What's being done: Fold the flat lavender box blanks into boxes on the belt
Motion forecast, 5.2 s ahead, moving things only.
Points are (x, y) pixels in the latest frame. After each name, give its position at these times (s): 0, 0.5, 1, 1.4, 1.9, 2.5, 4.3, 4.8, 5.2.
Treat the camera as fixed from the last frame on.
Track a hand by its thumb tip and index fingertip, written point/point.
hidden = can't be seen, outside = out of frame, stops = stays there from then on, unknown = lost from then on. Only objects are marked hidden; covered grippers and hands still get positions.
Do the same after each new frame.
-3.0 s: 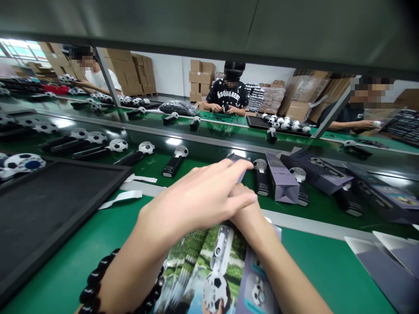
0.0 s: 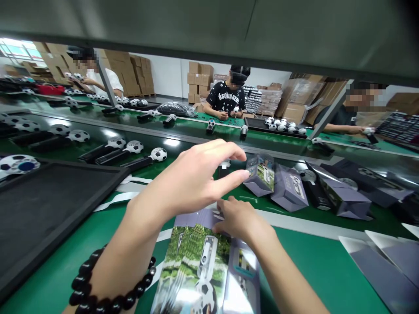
lavender printed box: (260, 173) (260, 173) (275, 174) (280, 174) (240, 164) (368, 195) stops
lavender printed box: (216, 263) (221, 262) (224, 265) (224, 266) (228, 268) (209, 248) (241, 168) (261, 164) (279, 161)
left hand: (245, 175)/(243, 165) (222, 199)/(218, 182) (224, 214)/(220, 201) (217, 212)/(211, 203) (228, 221)/(224, 213) (216, 180)/(210, 179) (212, 114)/(202, 75) unknown
right hand: (213, 224)/(219, 211) (225, 203)/(231, 204) (259, 182)/(269, 172) (273, 176)/(280, 171) (236, 183)/(238, 178) (231, 192)/(233, 195) (255, 157)/(247, 159) unknown

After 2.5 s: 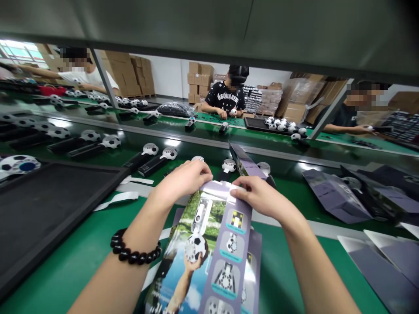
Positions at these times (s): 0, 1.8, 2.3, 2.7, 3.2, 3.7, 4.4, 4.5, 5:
lavender printed box: (206, 249) (236, 168) (256, 164) (274, 161) (227, 185) (281, 165) (298, 167) stops
lavender printed box: hidden (199, 282) (199, 282) (199, 282) (199, 282) (199, 282) (220, 225) (228, 209) (356, 185)
left hand: (215, 180)/(209, 179) (209, 114)/(198, 75) unknown
right hand: (230, 192)/(232, 195) (252, 157)/(245, 158) unknown

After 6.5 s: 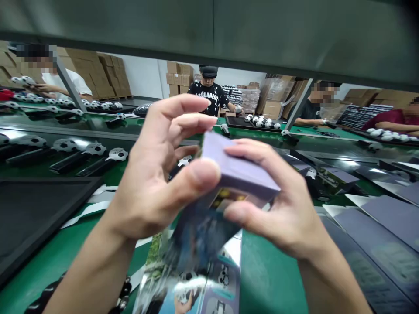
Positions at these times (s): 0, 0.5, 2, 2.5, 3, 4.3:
lavender printed box: (226, 188) (269, 148) hidden hidden hidden hidden
lavender printed box: (200, 283) (206, 266) (222, 227) (266, 128) (266, 171) (268, 159)
lavender printed box: hidden hidden hidden (200, 269) (200, 269) (201, 260)
left hand: (225, 157)/(212, 110) (223, 226)/(217, 215) (229, 170)/(212, 136) (253, 163)/(224, 87) (264, 217)/(258, 148) (220, 219)/(213, 210)
right hand: (220, 202)/(232, 148) (239, 169)/(245, 154) (259, 156)/(276, 128) unknown

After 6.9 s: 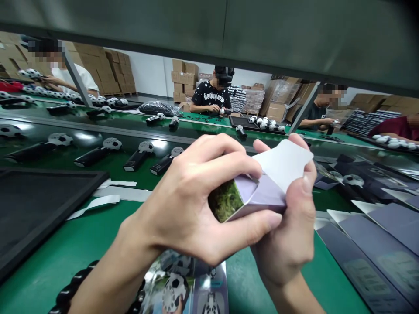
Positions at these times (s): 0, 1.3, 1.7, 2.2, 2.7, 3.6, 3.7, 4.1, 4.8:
lavender printed box: (255, 188) (274, 165) stops
lavender printed box: (193, 283) (196, 266) (193, 265) (223, 205) (262, 183) hidden hidden (262, 151) (269, 168)
lavender printed box: hidden hidden hidden hidden (184, 292) (184, 292) (184, 292) (184, 292) (156, 289)
stack of flat lavender box blanks: (170, 286) (170, 286) (170, 286) (170, 286) (170, 286) (170, 286) (170, 286) (170, 286) (144, 293)
left hand: (262, 210)/(257, 184) (233, 229)/(229, 216) (217, 212)/(211, 207) (226, 155)/(199, 115) (277, 210)/(275, 168) (273, 230)/(257, 140) (276, 232)/(261, 146) (256, 178)/(252, 125) (259, 185)/(260, 161)
right hand: (302, 181)/(291, 142) (228, 189)/(232, 172) (215, 213)/(221, 204) (281, 160)/(263, 157) (327, 192)/(247, 140) unknown

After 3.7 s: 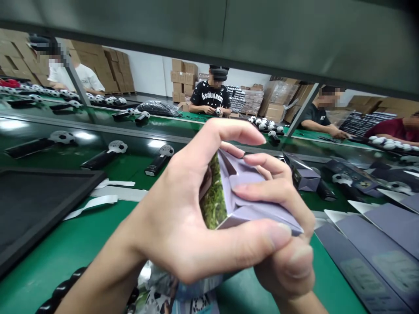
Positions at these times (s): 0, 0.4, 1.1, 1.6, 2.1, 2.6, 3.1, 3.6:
lavender printed box: hidden (262, 152) (269, 169) stops
lavender printed box: (185, 292) (185, 292) (155, 290) (241, 153) (250, 167) (261, 185) (234, 194) (236, 167)
left hand: (276, 231)/(262, 146) (256, 178)/(253, 125) (259, 185)/(260, 162) (219, 150)/(185, 92) unknown

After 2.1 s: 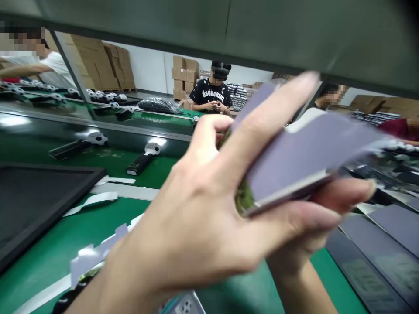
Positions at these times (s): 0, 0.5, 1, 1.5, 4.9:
lavender printed box: (256, 165) (269, 185) (240, 194) (239, 165) hidden

